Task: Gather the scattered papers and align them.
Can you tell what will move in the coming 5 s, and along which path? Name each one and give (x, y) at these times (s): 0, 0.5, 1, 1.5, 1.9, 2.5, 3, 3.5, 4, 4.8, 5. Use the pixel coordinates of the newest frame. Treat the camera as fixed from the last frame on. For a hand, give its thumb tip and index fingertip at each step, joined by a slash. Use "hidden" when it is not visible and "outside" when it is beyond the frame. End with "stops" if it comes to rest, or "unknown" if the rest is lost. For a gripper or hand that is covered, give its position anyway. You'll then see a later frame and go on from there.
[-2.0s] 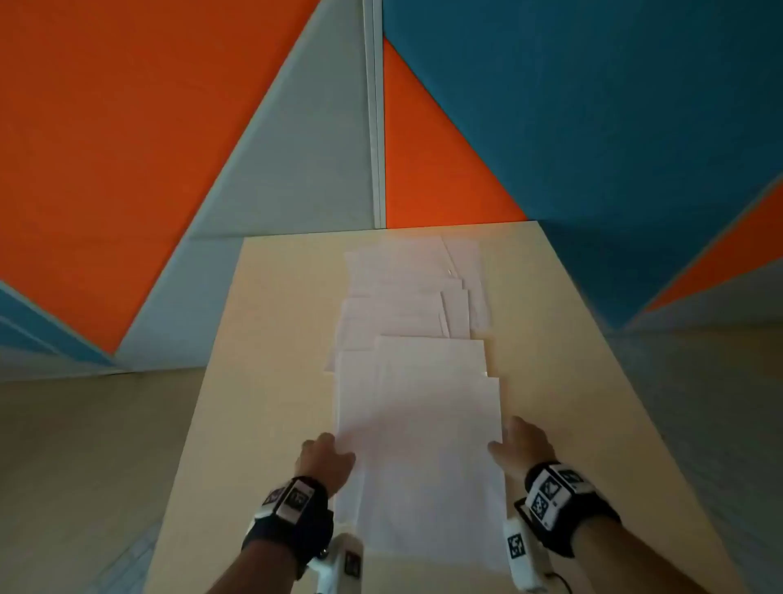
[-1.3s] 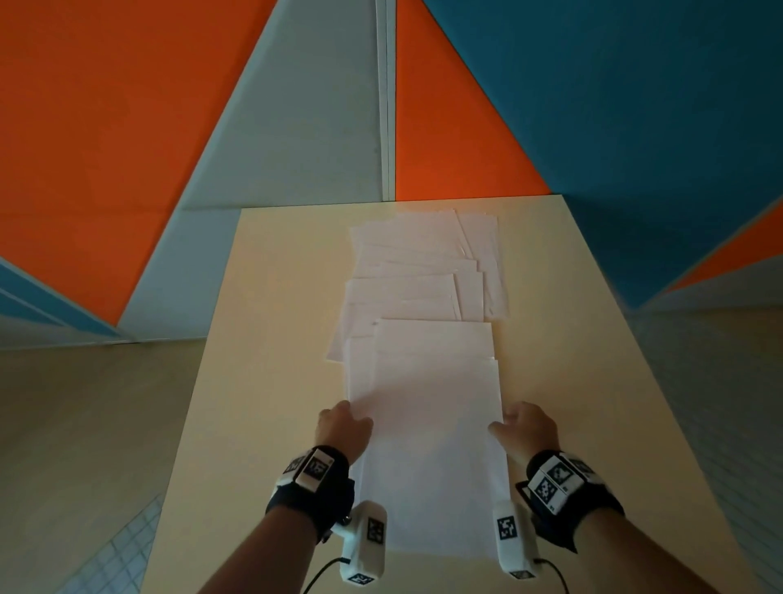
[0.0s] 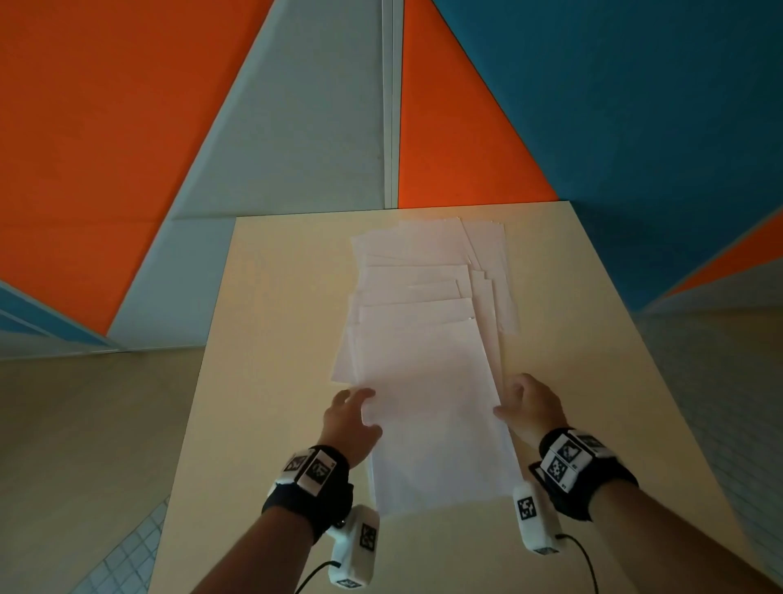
stack of white paper sheets: (431, 370) (426, 358) (420, 355) (423, 356) (420, 347) (420, 342) (426, 338) (430, 337) (426, 337) (422, 329) (422, 323)
left hand: (376, 429)/(374, 389) (371, 404)/(347, 363) (358, 372)/(338, 355) (366, 375)/(352, 352) (370, 364)/(358, 344) (365, 341)/(356, 321) (379, 331)/(369, 313) (383, 328)/(377, 305) (383, 370)/(379, 316) (388, 359)/(376, 318) (389, 342)/(379, 306)
right hand: (497, 410)/(511, 391) (487, 397)/(502, 382) (487, 377)/(502, 366) (486, 377)/(486, 368) (478, 373)/(472, 365) (477, 338)/(480, 341) (488, 319)/(496, 307) (472, 316)/(477, 316) (470, 348)/(482, 348) (488, 351)/(488, 348) (482, 344)/(485, 335)

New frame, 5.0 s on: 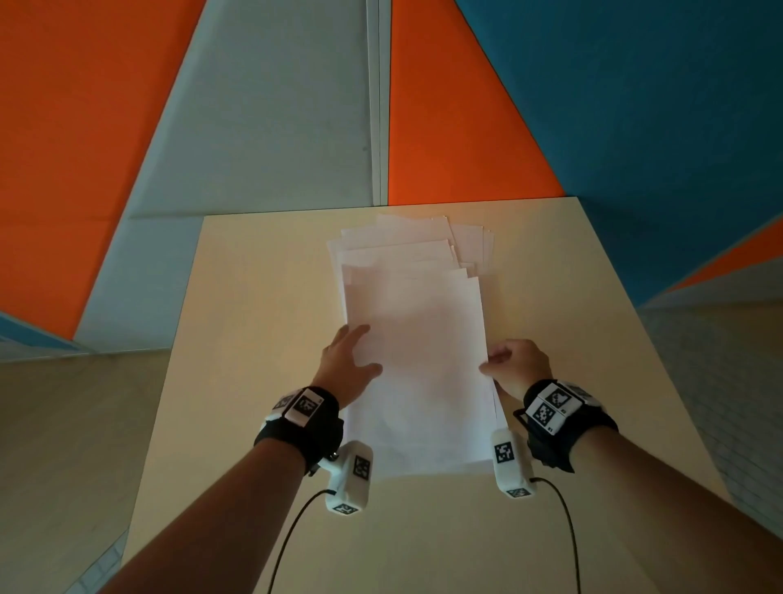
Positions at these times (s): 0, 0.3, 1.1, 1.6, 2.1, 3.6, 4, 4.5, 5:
stack of white paper sheets: (416, 343) (417, 335) (420, 331) (419, 332) (422, 335) (400, 372) (406, 376) (409, 375) (424, 386)
left hand: (378, 367)/(367, 324) (362, 338)/(350, 306) (375, 329)/(357, 301) (374, 322)/(357, 299) (370, 312)/(349, 296) (341, 364)/(328, 350) (346, 364)/(324, 351) (356, 355)/(342, 350) (368, 377)/(363, 349)
right hand: (484, 367)/(487, 356) (485, 333)/(493, 329) (477, 323)/(485, 323) (469, 321)/(483, 322) (464, 315)/(473, 315) (445, 346)/(453, 339) (450, 351)/(463, 341) (450, 345)/(462, 339) (459, 361)/(480, 317)

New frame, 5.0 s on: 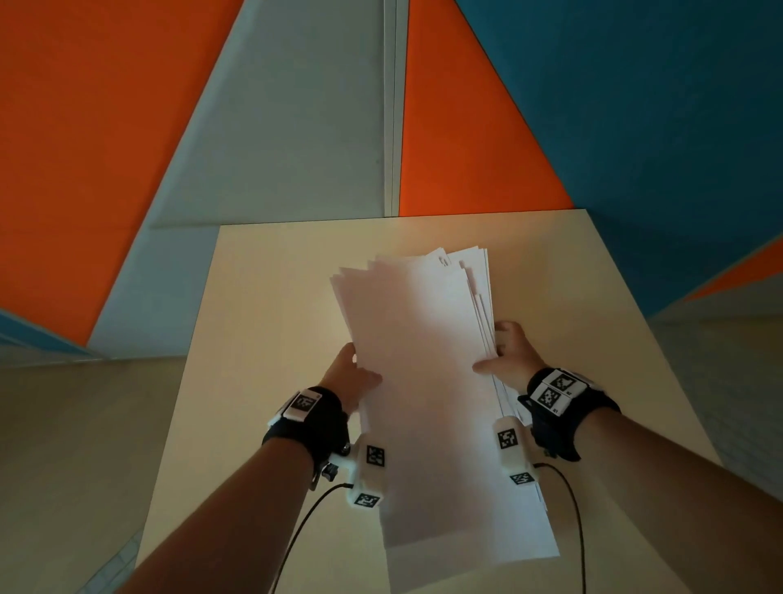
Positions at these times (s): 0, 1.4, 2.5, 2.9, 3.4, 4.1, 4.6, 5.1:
stack of white paper sheets: (434, 394) (429, 410) (429, 402) (427, 401) (429, 402) (426, 395) (427, 394) (433, 404)
left hand: (380, 384)/(375, 357) (383, 444)/(371, 399) (387, 441)/(372, 395) (388, 414)/(370, 390) (368, 390)/(362, 380) (350, 336)/(348, 327) (360, 366)/(352, 352) (382, 439)/(367, 434)
right hand: (470, 369)/(490, 327) (476, 560)/(435, 445) (485, 541)/(435, 433) (493, 534)/(449, 432) (476, 408)/(500, 363) (493, 337)/(495, 345) (502, 361)/(508, 371) (510, 439)/(517, 440)

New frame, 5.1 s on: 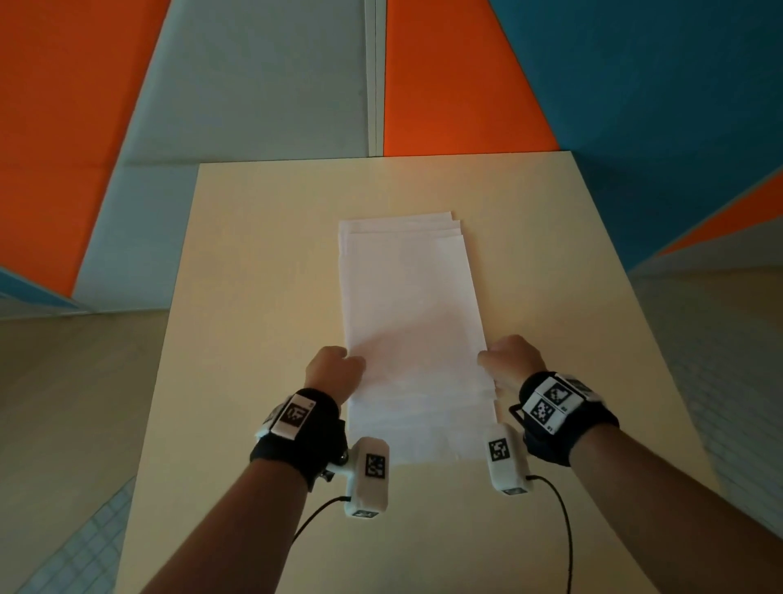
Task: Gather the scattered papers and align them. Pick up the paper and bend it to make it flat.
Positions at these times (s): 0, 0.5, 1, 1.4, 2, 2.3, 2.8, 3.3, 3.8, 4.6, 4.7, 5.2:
stack of white paper sheets: (414, 331) (419, 333) (421, 333) (420, 332) (419, 269) (433, 193) (419, 202) (429, 148) (418, 198) (417, 243) (417, 242) (418, 251)
left hand: (364, 360)/(351, 360) (369, 356)/(351, 363) (386, 355)/(381, 342) (381, 335)/(378, 304) (363, 310)/(373, 276) (355, 269)/(358, 234) (352, 251)/(357, 226) (351, 201)/(357, 187) (359, 242)/(358, 226) (367, 241)/(347, 205) (370, 235)/(359, 207) (328, 172)/(344, 178)
right hand: (484, 361)/(491, 362) (477, 364)/(489, 368) (482, 364)/(487, 354) (474, 368)/(490, 358) (459, 296)/(486, 254) (483, 228)/(516, 251) (478, 234)/(474, 233) (484, 214)/(479, 209) (467, 244)/(465, 240) (448, 260)/(461, 237) (444, 262)/(456, 242) (446, 266)/(460, 242)

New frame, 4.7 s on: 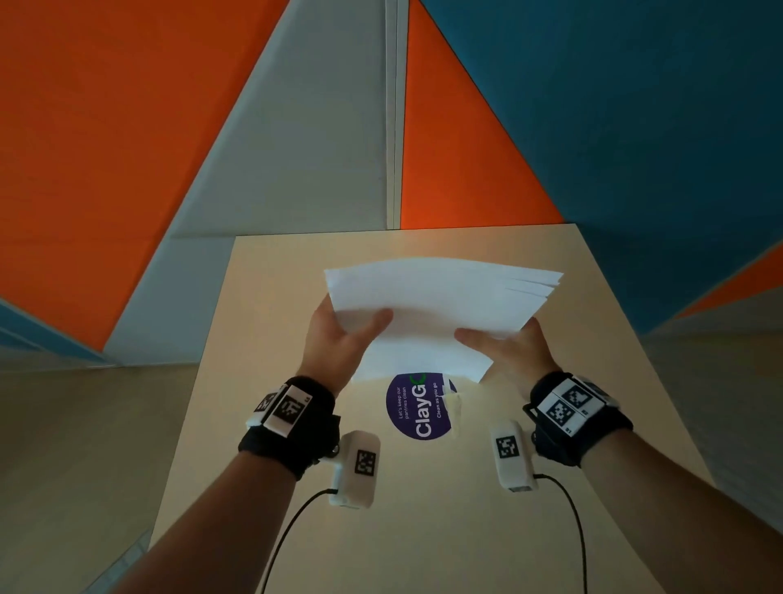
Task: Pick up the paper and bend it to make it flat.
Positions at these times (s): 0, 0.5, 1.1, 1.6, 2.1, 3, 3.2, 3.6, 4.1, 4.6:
stack of white paper sheets: (432, 318) (433, 329) (432, 328) (433, 326) (431, 328) (424, 334) (430, 328) (434, 331) (441, 316) (440, 340)
left hand: (388, 313)/(379, 287) (353, 264)/(367, 267) (360, 266)/(367, 271) (375, 266)/(382, 272) (367, 260)/(370, 272) (540, 334)/(534, 255) (537, 333)/(536, 260) (478, 302)/(496, 253) (401, 284)/(399, 302) (360, 334)/(371, 333)
right hand: (458, 336)/(469, 318) (459, 341)/(472, 319) (461, 344)/(474, 329) (462, 336)/(473, 317) (463, 338)/(474, 320) (486, 340)/(490, 332) (498, 339)/(485, 336) (462, 342)/(470, 337) (512, 328)/(562, 279) (499, 356)/(505, 349)

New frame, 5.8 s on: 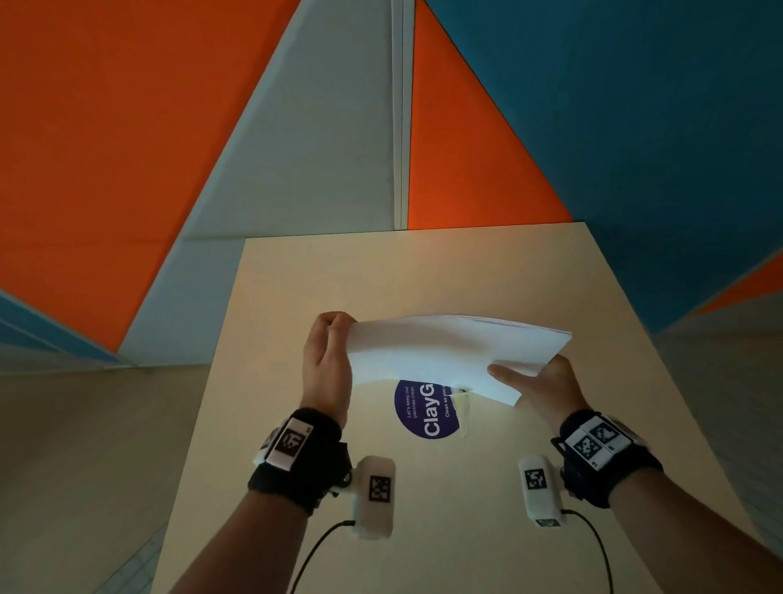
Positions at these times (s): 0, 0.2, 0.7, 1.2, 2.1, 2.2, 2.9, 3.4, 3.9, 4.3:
left hand: (344, 319)/(357, 327) (341, 315)/(353, 325) (351, 310)/(357, 325) (353, 298)/(352, 331) (365, 343)/(352, 320) (369, 366)/(356, 333) (370, 368)/(377, 352) (372, 357)/(376, 350) (373, 373)/(374, 369) (372, 377)/(368, 372)
right hand: (490, 368)/(504, 368) (518, 328)/(522, 334) (555, 301)/(533, 315) (546, 300)/(537, 317) (498, 355)/(503, 349) (495, 349)/(498, 342) (508, 362)/(513, 373) (506, 356)/(510, 346) (500, 369)/(506, 358) (498, 369)/(502, 357)

